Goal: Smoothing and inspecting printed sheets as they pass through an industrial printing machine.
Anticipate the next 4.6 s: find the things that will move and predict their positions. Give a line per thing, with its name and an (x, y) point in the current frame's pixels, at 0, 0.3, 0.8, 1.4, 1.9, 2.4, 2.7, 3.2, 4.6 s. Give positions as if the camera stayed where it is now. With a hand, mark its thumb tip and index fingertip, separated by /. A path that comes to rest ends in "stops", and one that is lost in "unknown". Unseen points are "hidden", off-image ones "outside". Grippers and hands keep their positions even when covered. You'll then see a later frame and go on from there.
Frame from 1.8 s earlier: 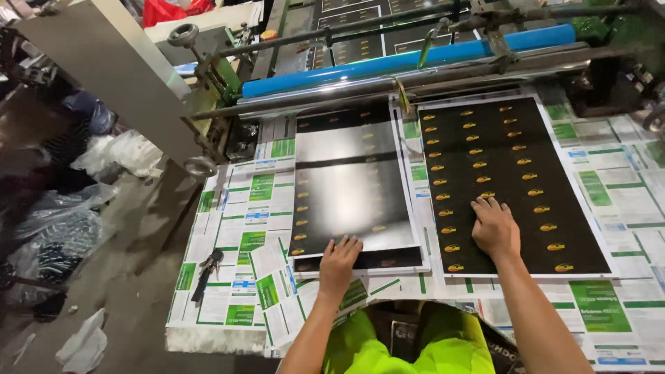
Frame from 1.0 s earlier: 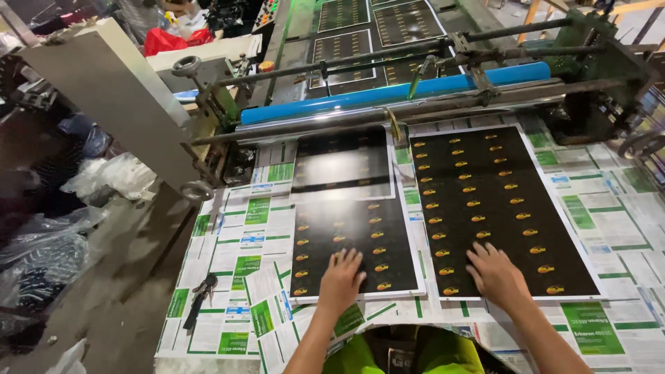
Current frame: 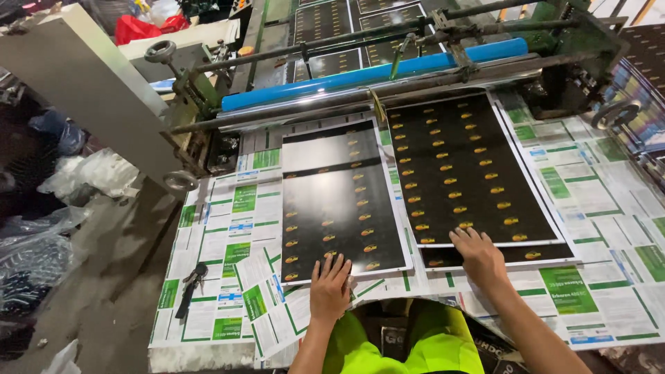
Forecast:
black sheet with yellow logos: (464, 166) (456, 141) (392, 32) (392, 32) (392, 32) (392, 32) hidden hidden hidden
black sheet with yellow logos: (338, 199) (338, 199) (340, 199) (332, 170) (323, 137) (323, 137) (323, 137) (323, 137) hidden
black sheet with yellow logos: (519, 255) (519, 255) (519, 255) (519, 255) (519, 255) (472, 188) (471, 185) (461, 158) (398, 32)
black sheet with yellow logos: hidden hidden hidden (336, 229) (336, 229) (336, 229) (336, 229) (336, 229) (342, 170)
left hand: (349, 280)/(349, 261) (348, 280)/(348, 262) (336, 267)/(342, 263) (333, 251)/(340, 239) (342, 229)/(341, 213) (355, 281)/(351, 261) (356, 280)/(350, 262) (356, 280)/(351, 261) (340, 255)/(342, 239)
right hand: (466, 249)/(453, 232) (454, 219)/(443, 201) (461, 220)/(455, 201) (462, 216)/(453, 202) (461, 224)/(454, 214) (471, 272)/(467, 256) (492, 257)/(481, 239) (465, 240)/(450, 222) (463, 215)/(458, 203)

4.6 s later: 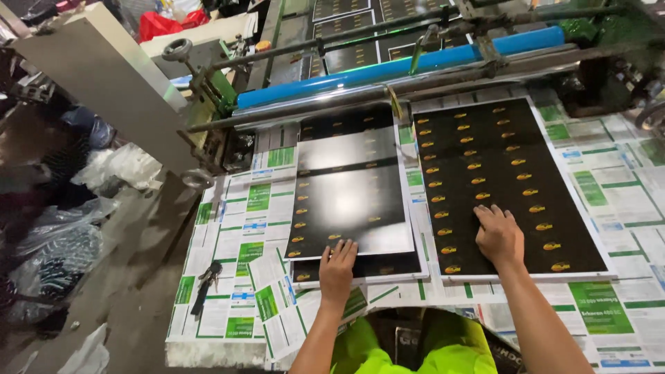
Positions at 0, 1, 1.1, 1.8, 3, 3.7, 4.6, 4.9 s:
black sheet with yellow logos: (349, 179) (336, 129) (336, 129) hidden hidden hidden hidden hidden
black sheet with yellow logos: (496, 182) (496, 182) (496, 182) (482, 186) (400, 18) (400, 18) (400, 18) hidden
black sheet with yellow logos: (379, 266) (379, 266) (379, 266) (379, 266) (351, 203) (347, 172) (341, 15) (341, 15)
black sheet with yellow logos: hidden hidden hidden hidden (501, 197) (501, 197) (496, 197) (490, 183)
left hand: (352, 259)/(354, 242) (371, 287)/(364, 262) (369, 285)/(365, 263) (367, 282)/(361, 264) (357, 272)/(362, 252) (346, 239)/(358, 222) (370, 288)/(365, 268) (369, 287)/(366, 266)
right hand: (483, 221)/(478, 207) (481, 287)/(491, 254) (491, 287)/(493, 253) (496, 280)/(482, 261) (493, 224)/(486, 212) (487, 222)/(478, 211) (515, 276)/(505, 256) (495, 280)/(484, 256)

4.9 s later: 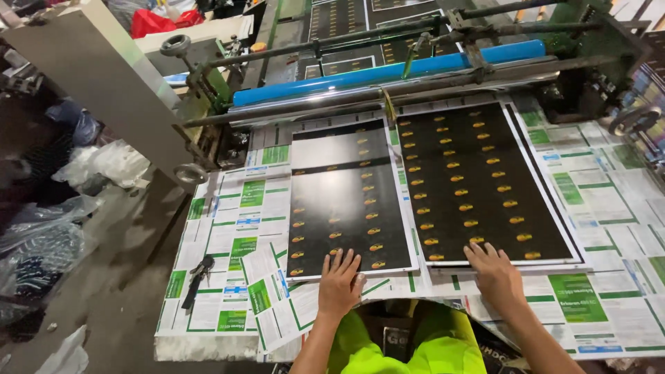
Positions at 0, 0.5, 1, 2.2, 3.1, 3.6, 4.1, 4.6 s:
black sheet with yellow logos: (475, 179) (464, 146) (454, 119) (454, 119) hidden hidden hidden hidden
black sheet with yellow logos: (345, 195) (345, 195) (346, 197) (342, 38) (342, 38) (342, 38) (342, 38) hidden
black sheet with yellow logos: hidden (509, 199) (509, 199) (509, 199) (490, 193) (474, 160) (462, 140) (453, 111)
black sheet with yellow logos: hidden hidden hidden (352, 202) (352, 202) (352, 202) (352, 202) (353, 186)
left hand: (361, 277)/(358, 257) (359, 277)/(357, 257) (348, 268)/(354, 254) (346, 229)/(351, 211) (361, 277)/(356, 256) (362, 276)/(357, 255) (359, 276)/(357, 254) (352, 250)/(352, 242)
right hand: (480, 270)/(469, 247) (462, 222)/(452, 199) (466, 220)/(457, 205) (464, 216)/(455, 205) (499, 258)/(491, 248) (478, 255)/(463, 229) (465, 220)/(458, 197) (470, 223)/(459, 205)

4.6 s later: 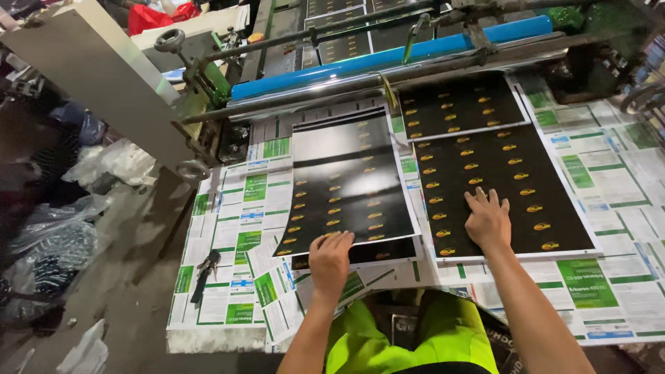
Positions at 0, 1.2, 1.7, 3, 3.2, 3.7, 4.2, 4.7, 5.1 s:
black sheet with yellow logos: (345, 182) (328, 120) (328, 120) (328, 120) hidden hidden hidden hidden hidden
black sheet with yellow logos: (490, 185) (490, 185) (485, 172) (464, 105) (464, 105) (464, 105) hidden hidden hidden
black sheet with yellow logos: (374, 252) (374, 252) (374, 252) (349, 185) (345, 179) (342, 159) (379, 120) (379, 120) hidden
black sheet with yellow logos: hidden hidden (500, 176) (500, 176) (500, 176) (500, 176) (500, 176) (560, 153) (516, 145)
left hand: (355, 243)/(355, 234) (367, 263)/(363, 240) (363, 266)/(361, 248) (352, 252)/(355, 243) (347, 242)/(357, 225) (342, 235)/(353, 217) (362, 247)/(359, 226) (362, 262)/(359, 242) (360, 264)/(361, 246)
right hand: (477, 211)/(466, 193) (475, 246)/(477, 229) (512, 244)/(501, 228) (479, 212)/(470, 194) (478, 211)/(466, 196) (478, 210)/(466, 196) (469, 248)/(476, 225) (496, 236)/(492, 234) (490, 254)/(480, 233)

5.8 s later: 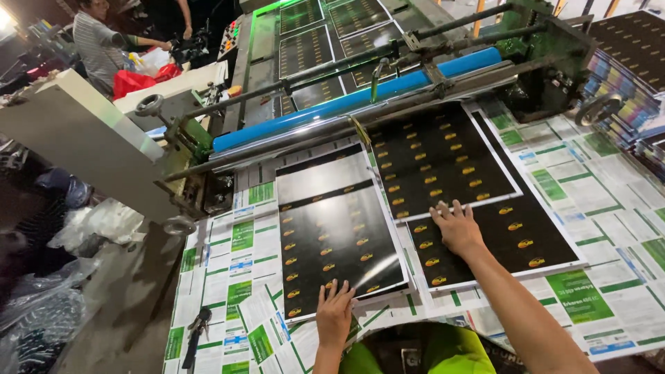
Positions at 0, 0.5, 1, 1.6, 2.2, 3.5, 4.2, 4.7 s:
black sheet with yellow logos: (436, 158) (330, 72) (330, 72) (330, 72) hidden hidden hidden hidden
black sheet with yellow logos: (335, 229) (317, 229) (308, 204) (292, 169) (292, 169) (292, 169) hidden hidden
black sheet with yellow logos: (497, 239) (497, 239) (497, 239) (497, 239) (430, 202) (323, 58) stops
black sheet with yellow logos: hidden (363, 279) (363, 279) (363, 279) (363, 279) (326, 234) (311, 204) (277, 75)
left hand: (354, 301)/(353, 290) (343, 286)/(343, 270) (336, 268)/(337, 255) (356, 280)/(353, 260) (354, 302)/(356, 285) (348, 298)/(349, 287) (338, 272)/(340, 257) (355, 271)/(349, 248)
right hand: (445, 229)/(433, 208) (470, 247)/(467, 227) (466, 285)/(467, 252) (478, 283)/(473, 259) (489, 271)/(473, 255) (468, 231)/(457, 214) (463, 226)/(457, 213) (465, 253)/(458, 237)

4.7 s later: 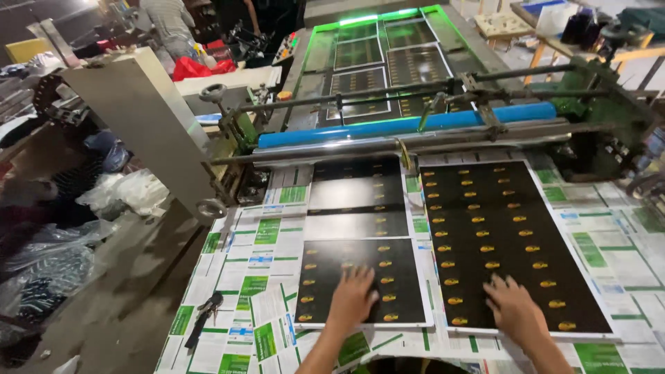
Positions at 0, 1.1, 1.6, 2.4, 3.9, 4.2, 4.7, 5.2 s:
black sheet with yellow logos: (499, 239) (496, 239) (491, 207) (413, 65) (413, 65) (413, 65) hidden hidden
black sheet with yellow logos: (361, 275) (364, 248) (369, 242) (371, 243) (350, 180) stops
black sheet with yellow logos: hidden hidden (530, 283) (530, 283) (530, 283) (508, 241) (506, 233) (494, 214)
black sheet with yellow logos: hidden hidden hidden (357, 267) (357, 267) (357, 267) (359, 246) (364, 242)
left hand: (373, 294)/(372, 270) (364, 318)/(370, 305) (364, 319)/(370, 304) (360, 310)/(363, 296) (382, 334)/(378, 311) (379, 332)/(377, 315) (377, 319)/(374, 307) (369, 320)/(373, 307)
right hand: (489, 303)/(484, 285) (504, 331)/(488, 306) (492, 287)/(475, 263) (491, 278)/(483, 261) (487, 343)/(496, 307) (509, 329)/(497, 308) (518, 320)/(500, 300) (500, 301)/(485, 279)

